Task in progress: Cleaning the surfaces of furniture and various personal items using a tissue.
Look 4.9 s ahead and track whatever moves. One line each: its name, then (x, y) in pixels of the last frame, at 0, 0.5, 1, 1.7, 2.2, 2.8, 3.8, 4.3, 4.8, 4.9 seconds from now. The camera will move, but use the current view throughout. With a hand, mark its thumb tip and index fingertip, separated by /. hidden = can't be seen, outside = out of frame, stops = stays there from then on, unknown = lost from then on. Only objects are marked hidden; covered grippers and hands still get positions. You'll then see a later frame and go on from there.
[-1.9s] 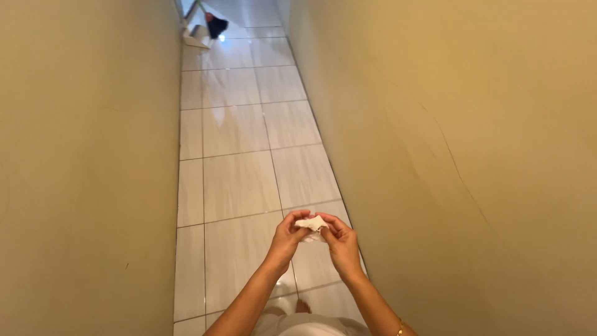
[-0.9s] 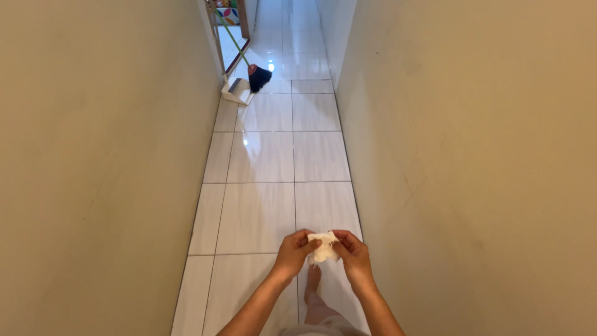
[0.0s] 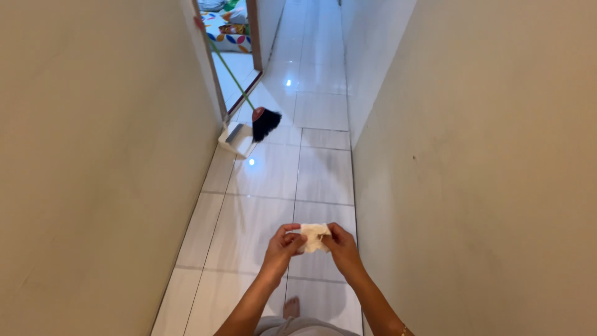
crumpled white tissue: (314, 236) (339, 132) (329, 56) outside outside outside outside outside outside outside
left hand: (303, 236)/(302, 229) (333, 130)/(335, 131) (332, 52)/(330, 52) outside outside outside outside outside outside outside
right hand: (322, 236)/(318, 235) (347, 131)/(343, 129) (336, 55)/(334, 59) outside outside outside outside outside outside outside

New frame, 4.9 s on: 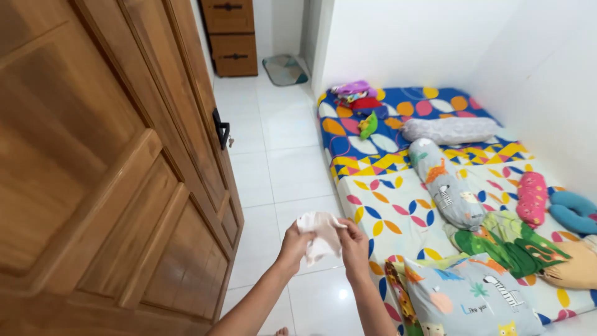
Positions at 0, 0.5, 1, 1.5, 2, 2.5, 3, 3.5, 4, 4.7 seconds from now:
crumpled white tissue: (320, 236) (299, 148) (304, 81) (287, 35) (303, 12) outside outside outside outside outside
left hand: (313, 233)/(315, 222) (297, 146)/(309, 147) (301, 81)/(307, 85) (287, 38)/(292, 44) (275, 0)/(279, 5) outside outside outside outside outside
right hand: (338, 229)/(332, 220) (302, 157)/(300, 140) (313, 80)/(307, 75) (293, 36)/(289, 21) (305, 12)/(305, 8) outside outside outside outside outside

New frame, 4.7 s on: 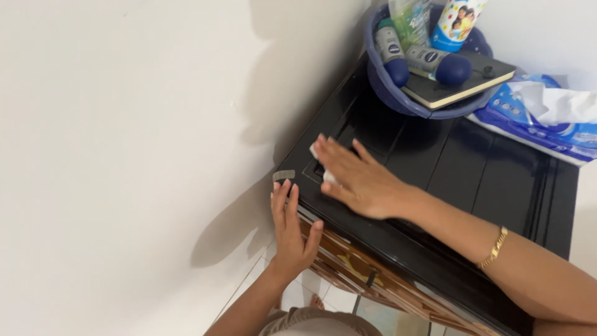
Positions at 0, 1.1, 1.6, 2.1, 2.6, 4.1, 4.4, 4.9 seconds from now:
crumpled white tissue: (324, 164) (302, 148) (294, 147) (427, 245) (409, 142) (339, 155) (360, 101) (328, 104)
left hand: (318, 219)/(294, 189) (288, 219)/(278, 196) (310, 225)/(290, 198) (322, 233)/(316, 208) (334, 232)/(337, 213) (330, 221)/(335, 205) (327, 224)/(333, 207) (296, 220)/(299, 209)
right hand: (323, 189)/(315, 147) (320, 165)/(300, 145) (307, 162)/(283, 146) (441, 281)/(422, 242) (404, 180)/(397, 152) (354, 192)/(335, 172) (367, 114)/(365, 111) (340, 120)/(327, 107)

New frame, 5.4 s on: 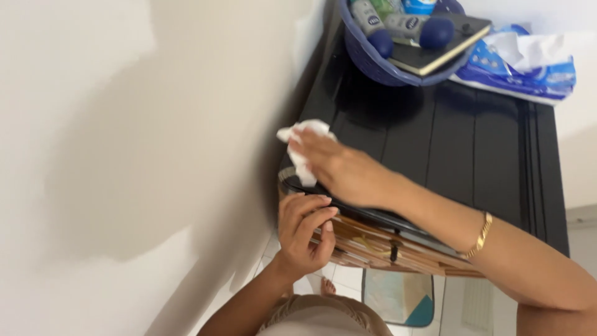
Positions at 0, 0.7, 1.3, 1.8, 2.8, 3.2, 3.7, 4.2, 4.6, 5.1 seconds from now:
crumpled white tissue: (304, 145) (560, 253) (539, 220) (553, 135) (579, 78) (545, 77) (479, 79) (430, 108) (492, 84) (437, 46)
blue tissue pack: (516, 68) (516, 68) (516, 68) (516, 68) (510, 48) (516, 85) (474, 186) (495, 181) (504, 166) (519, 143)
left hand: (326, 219)/(331, 209) (430, 269)/(451, 265) outside (563, 135)/(557, 133) (513, 54)/(499, 70) (500, 95)/(494, 93) (477, 211)/(444, 211) (494, 203)/(455, 194) (495, 183)/(464, 178) (508, 162)/(487, 163)
right hand: (314, 166)/(292, 139) (563, 271)/(556, 238) (545, 240)/(530, 225) (554, 150)/(535, 138) (593, 78)/(574, 70) (550, 89)/(535, 86) (487, 90)/(464, 72) (447, 161)/(410, 144) (504, 91)/(480, 86) (449, 51)/(434, 40)

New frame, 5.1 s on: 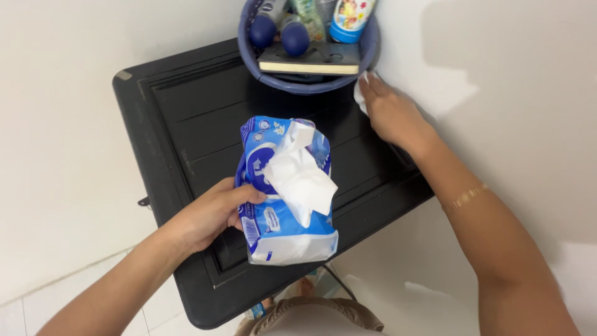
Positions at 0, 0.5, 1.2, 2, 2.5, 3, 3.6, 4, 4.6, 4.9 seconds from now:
crumpled white tissue: (364, 92) (430, 173) (382, 210) (231, 280) (323, 214) (324, 191) (347, 45) outside (450, 229) (427, 275)
blue tissue pack: (288, 189) (288, 195) (249, 183) (147, 202) (201, 214) (234, 189) (223, 166) stops
white powder bottle with blue base: (352, 19) (352, 19) (352, 19) (352, 19) (352, 19) (352, 19) (356, 1) (352, 3) (418, 204) (384, 265)
left hand: (261, 195)/(272, 198) (260, 199)/(267, 195) (220, 198)/(228, 184) (116, 236)/(130, 205) (170, 237)/(180, 211) (205, 211)/(207, 165) (208, 290)/(168, 245) outside/(316, 318) (403, 277)/(379, 212) (401, 314)/(382, 260)
right hand: (374, 105)/(364, 85) (432, 189)/(428, 167) (393, 223)/(381, 204) (241, 305)/(224, 285) (331, 225)/(327, 215) (345, 169)/(325, 162) outside outside (409, 230)/(422, 190) (397, 296)/(400, 258)

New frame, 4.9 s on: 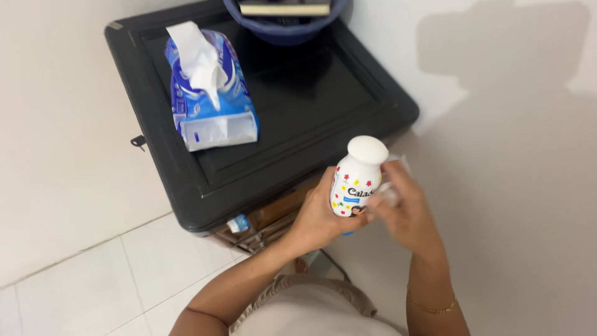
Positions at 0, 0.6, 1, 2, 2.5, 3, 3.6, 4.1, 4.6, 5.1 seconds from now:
crumpled white tissue: (392, 183) (292, 262) (293, 239) (315, 51) (359, 94) (409, 97) (308, 220) (350, 195) (377, 224) (376, 193)
white powder bottle with blue base: (356, 185) (303, 270) (294, 271) (278, 250) (285, 229) (300, 213) (308, 179) (326, 199) stops
blue plastic basket of toiletries: (285, 16) hidden hidden (285, 6) (303, 43) (322, 67) stops
left hand: (369, 217)/(354, 179) (301, 294)/(290, 252) (291, 315)/(286, 268) (286, 295)/(273, 243) (295, 269)/(281, 219) (307, 235)/(297, 206) (284, 185)/(303, 173) (329, 227)/(309, 184) (327, 226)/(300, 182) (331, 224)/(301, 183)
right hand: (366, 203)/(369, 172) (315, 245)/(294, 246) (309, 272)/(306, 245) (313, 26)/(307, 36) (357, 60)/(354, 73) (424, 70)/(424, 69) (297, 249)/(291, 230) (349, 213)/(355, 179) (397, 227)/(391, 222) (348, 184)/(364, 180)

